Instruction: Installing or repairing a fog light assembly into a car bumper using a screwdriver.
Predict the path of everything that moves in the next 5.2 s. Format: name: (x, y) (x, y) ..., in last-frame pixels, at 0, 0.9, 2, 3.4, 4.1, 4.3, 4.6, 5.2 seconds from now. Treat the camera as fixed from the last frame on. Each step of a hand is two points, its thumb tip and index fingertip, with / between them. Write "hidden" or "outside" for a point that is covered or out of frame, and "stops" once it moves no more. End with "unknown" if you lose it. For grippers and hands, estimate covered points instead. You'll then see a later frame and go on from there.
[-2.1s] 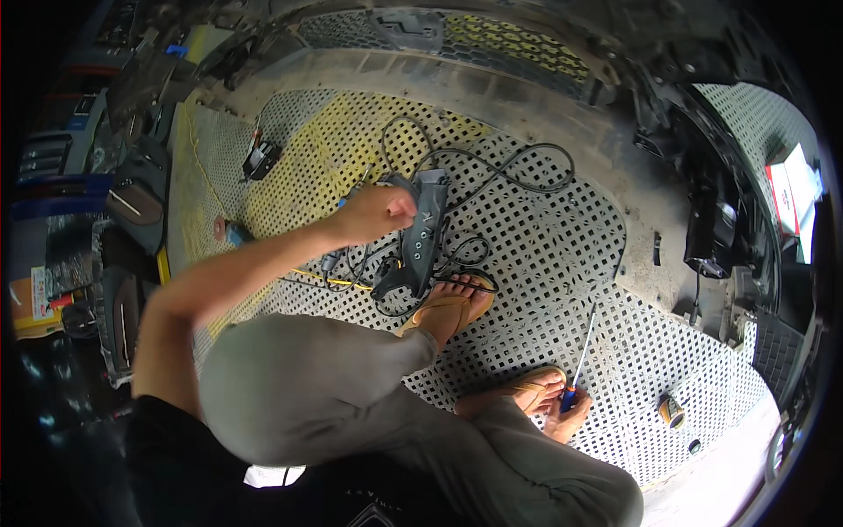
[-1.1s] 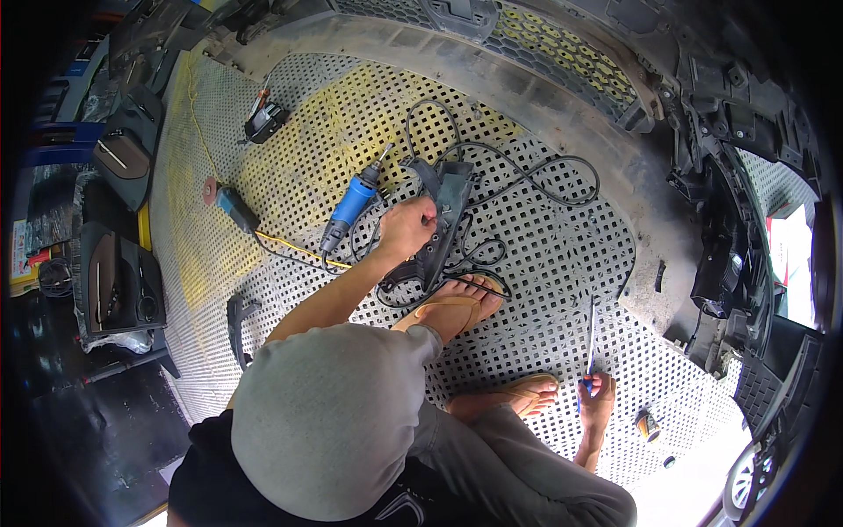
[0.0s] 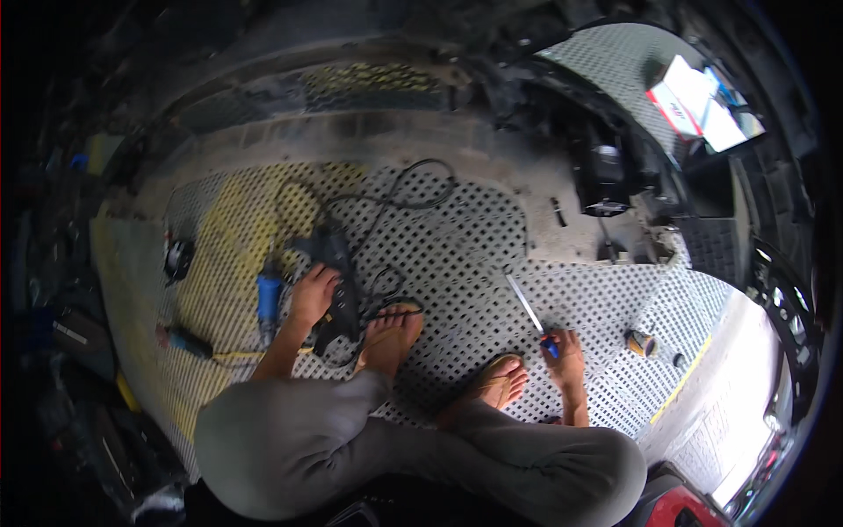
blue-handled screwdriver: (533, 318) (535, 316) (484, 300) (545, 264) (554, 243) (556, 237) stops
small metal screw: hidden hidden (433, 215) (551, 173) (561, 152) stops
left hand: (337, 281)/(337, 275) (330, 274)/(329, 268) (426, 218)/(432, 214) (531, 140)/(536, 128) (548, 138)/(547, 126) (557, 138)/(545, 129) (562, 137)/(546, 131) (566, 136)/(558, 136)
right hand: (544, 350)/(552, 335) (548, 350)/(554, 334) (507, 356)/(513, 336) (529, 318)/(541, 306) (541, 298)/(545, 291) (544, 295)/(548, 288) (547, 294)/(551, 287) (551, 292)/(556, 284)

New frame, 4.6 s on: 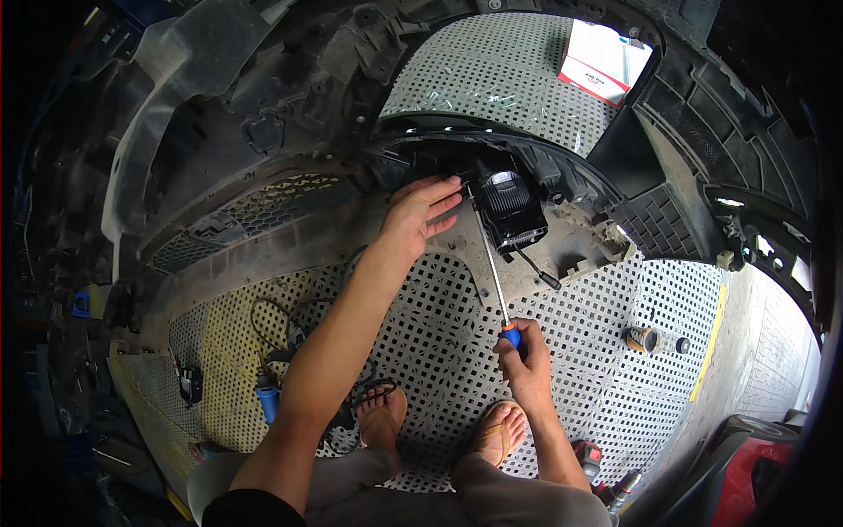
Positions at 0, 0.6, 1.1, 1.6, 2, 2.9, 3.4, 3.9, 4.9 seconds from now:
blue-handled screwdriver: (497, 279) (497, 278) (501, 280) (505, 272) (506, 273) (502, 294) (497, 303) (500, 293) (502, 287)
left hand: (458, 182)/(446, 180) (462, 179)/(458, 180) (460, 180)/(457, 176) (454, 171)/(457, 165) (464, 184)/(463, 168) (463, 186)/(457, 164) (468, 176)/(460, 167) (460, 167)/(459, 166) (462, 164)/(460, 172)
right hand: (502, 341)/(506, 332) (503, 339)/(510, 327) (504, 338)/(522, 310) (516, 336)/(526, 306) (528, 334)/(531, 304) (505, 333)/(501, 321) (504, 330)/(501, 316) (502, 354)/(527, 313) (516, 343)/(527, 326)

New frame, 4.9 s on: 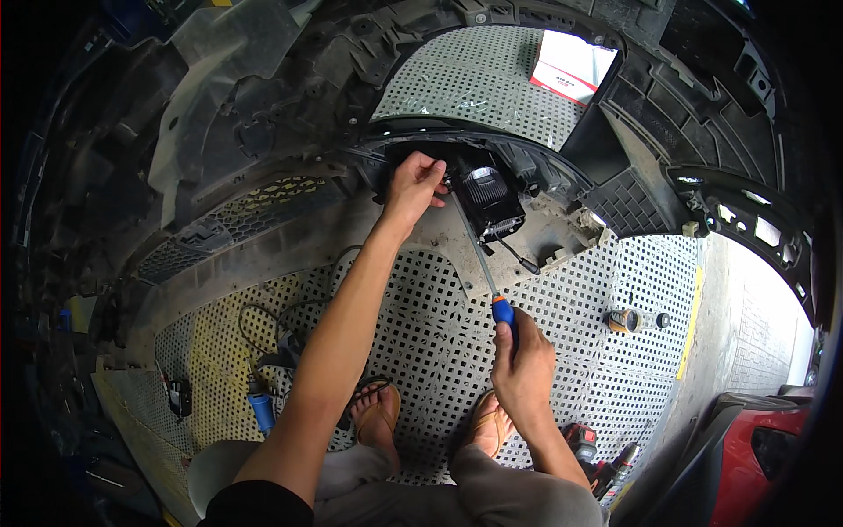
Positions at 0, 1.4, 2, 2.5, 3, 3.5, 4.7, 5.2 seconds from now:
right hand: (505, 324)/(513, 310) (511, 308)/(491, 322) (496, 320)/(501, 316) (514, 307)/(482, 315) (516, 306)/(487, 310) (494, 315)/(497, 310) (497, 317)/(512, 314) (487, 313)/(491, 318)

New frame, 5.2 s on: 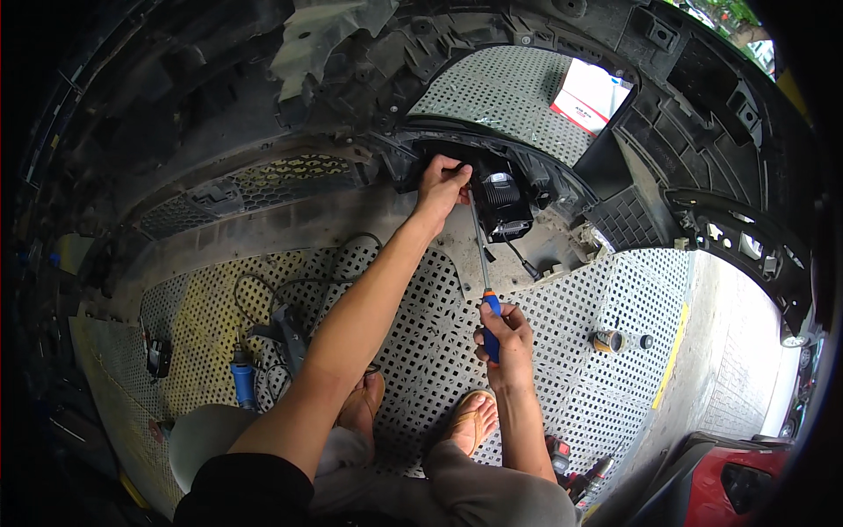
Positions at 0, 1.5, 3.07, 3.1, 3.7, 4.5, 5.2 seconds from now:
left hand: (470, 167)/(463, 168) (480, 181)/(468, 168) (469, 171)/(463, 164) (468, 171)/(463, 164) (467, 169)/(463, 163) (469, 169)/(465, 163) (457, 167)/(462, 167)
right hand: (488, 306)/(489, 313) (487, 332)/(512, 303) (509, 313)/(503, 302) (516, 311)/(503, 303) (487, 314)/(512, 292) (493, 310)/(500, 293) (498, 310)/(510, 288)

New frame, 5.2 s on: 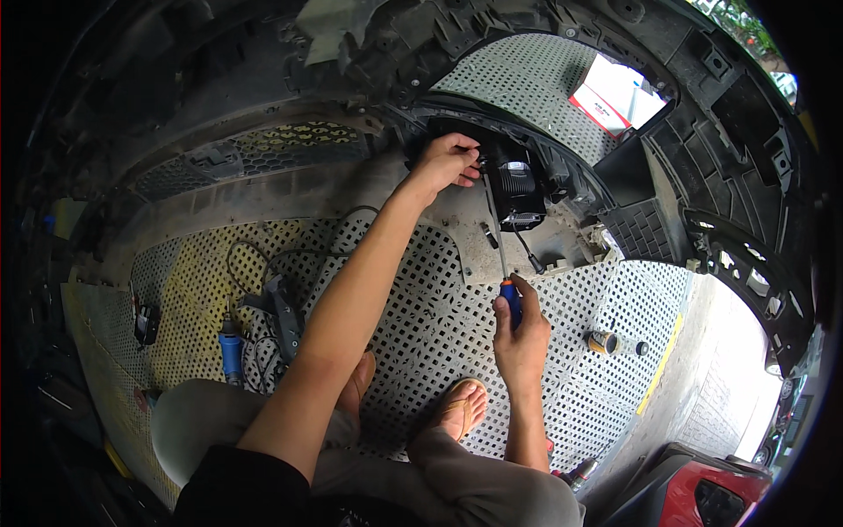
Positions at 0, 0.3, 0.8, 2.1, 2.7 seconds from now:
blue-handled screwdriver: (502, 254) (478, 301) (456, 346) (483, 318) (483, 318)
left hand: (472, 149)/(478, 149) (464, 182)/(465, 181) (480, 172)/(480, 182) (526, 184)/(517, 190) (534, 183)/(523, 191)
right hand: (501, 302)/(515, 281) (483, 351)/(495, 335) (471, 382)/(478, 363) (541, 195)/(509, 222) (544, 192)/(514, 218)

